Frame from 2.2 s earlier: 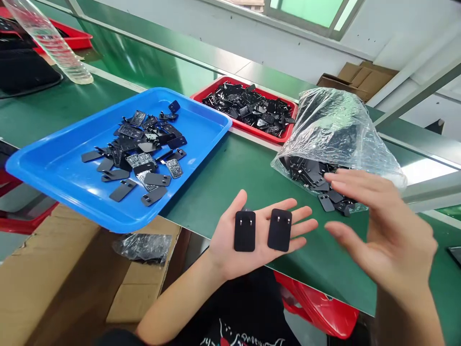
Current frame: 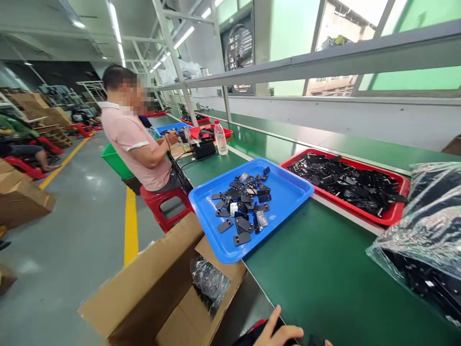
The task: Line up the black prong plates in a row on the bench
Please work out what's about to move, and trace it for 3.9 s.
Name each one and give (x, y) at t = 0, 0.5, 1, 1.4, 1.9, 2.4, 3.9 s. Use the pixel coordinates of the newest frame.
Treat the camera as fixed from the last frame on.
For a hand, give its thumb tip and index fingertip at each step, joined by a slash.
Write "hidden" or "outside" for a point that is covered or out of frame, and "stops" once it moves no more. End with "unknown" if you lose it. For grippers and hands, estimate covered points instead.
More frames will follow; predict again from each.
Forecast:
black prong plate: hidden hidden (315, 333) (338, 333) outside (352, 343) (342, 333)

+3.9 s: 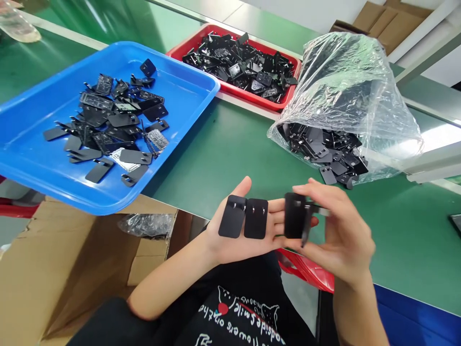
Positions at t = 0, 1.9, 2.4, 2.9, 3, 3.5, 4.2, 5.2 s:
left hand: (252, 177)/(310, 203) (135, 157)/(131, 143) (148, 158)/(152, 146) (230, 182)/(240, 171) (252, 177)/(264, 167) (246, 188)/(240, 197) (240, 195)/(245, 182) (252, 207)/(256, 190)
right hand: (288, 235)/(316, 194) (302, 152)/(308, 137) (284, 149)/(283, 138) (280, 174)/(283, 151) (274, 185)/(274, 163) (303, 188)/(300, 179) (275, 197)/(277, 189) (309, 208)/(308, 199)

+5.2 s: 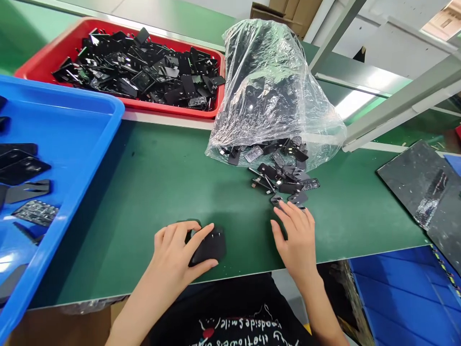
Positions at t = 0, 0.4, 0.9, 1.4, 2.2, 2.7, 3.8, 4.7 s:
black prong plate: hidden hidden hidden hidden hidden hidden (288, 211) (281, 204)
left hand: (213, 251)/(212, 229) (215, 250)/(214, 225) (234, 244)/(230, 222) (251, 241)/(244, 220) (247, 242)/(244, 221) (227, 242)/(225, 221) (264, 217)/(262, 217) (259, 240)/(271, 226)
right hand: (272, 225)/(269, 215) (257, 258)/(249, 241) (261, 259)/(254, 239) (295, 235)/(290, 219) (295, 207)/(287, 207) (264, 226)/(262, 220) (308, 227)/(302, 226) (286, 214)/(279, 207)

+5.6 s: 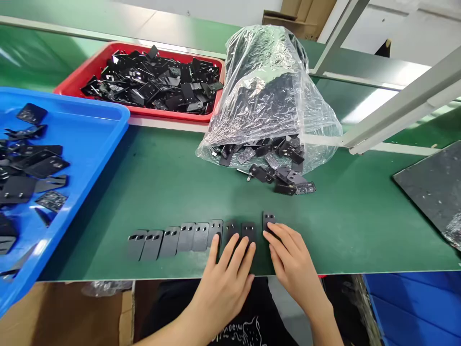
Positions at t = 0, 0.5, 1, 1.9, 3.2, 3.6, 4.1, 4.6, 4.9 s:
black prong plate: (215, 234) (183, 232) (180, 232) (175, 231) stops
black prong plate: (231, 234) (197, 229) (191, 230) stops
black prong plate: (249, 234) (211, 233) (205, 235) stops
black prong plate: (269, 223) (225, 232) (221, 236) stops
black prong plate: hidden hidden hidden (306, 221) (272, 237) (267, 234) (275, 233) (283, 226) (275, 234)
left hand: (255, 271)/(255, 245) (215, 267)/(218, 247) (236, 179)/(244, 178) (279, 248)/(290, 231) (261, 251)/(262, 239) (243, 272)/(252, 257) (257, 266)/(259, 246) (267, 270)/(270, 250) (264, 267)/(266, 250)
right hand: (273, 249)/(261, 235) (246, 249)/(234, 232) (275, 226)/(266, 228) (308, 220)/(302, 214) (295, 235)/(285, 222) (266, 261)/(258, 251) (276, 260)/(264, 255) (286, 245)/(276, 229) (282, 255)/(270, 240)

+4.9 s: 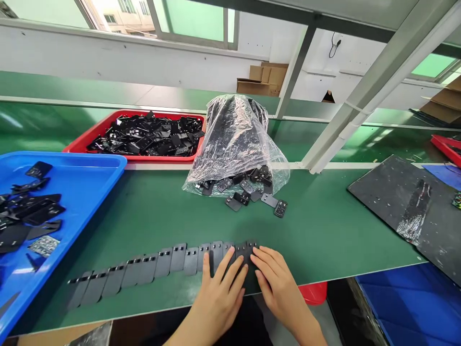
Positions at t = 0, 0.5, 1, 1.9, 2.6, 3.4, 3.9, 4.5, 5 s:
black prong plate: (280, 209) (280, 207) (272, 244) (283, 261) hidden hidden hidden hidden hidden
left hand: (245, 286)/(247, 269) (247, 263)/(248, 255) (235, 204)/(229, 199) (271, 262)/(261, 233) (259, 213)/(256, 217) (289, 307)/(288, 285) (249, 308)/(261, 304) (275, 285)/(296, 303) (268, 287)/(292, 301)
right hand: (261, 271)/(248, 257) (285, 215)/(283, 206) (284, 250)/(273, 246) (285, 258)/(280, 250) (275, 222)/(265, 212) (306, 282)/(291, 262) (303, 259)/(307, 228) (287, 270)/(282, 241) (278, 273)/(273, 243)

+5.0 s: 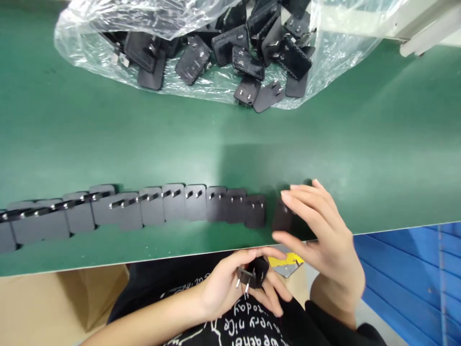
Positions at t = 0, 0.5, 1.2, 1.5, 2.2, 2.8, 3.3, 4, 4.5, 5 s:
left hand: (258, 246)/(287, 259) (228, 258)/(253, 265) (183, 294)/(218, 290) (158, 304)/(203, 287) (116, 337)/(180, 280) outside/(118, 312) outside/(73, 333) (61, 305)/(115, 288) (47, 321)/(93, 302) outside
right hand: (276, 236)/(279, 202) (251, 266)/(246, 231) (312, 223)/(300, 211) (216, 231)/(209, 198) (135, 331)/(145, 306) (158, 230)/(142, 206) (140, 240)/(111, 203) outside (96, 297)/(57, 261) outside

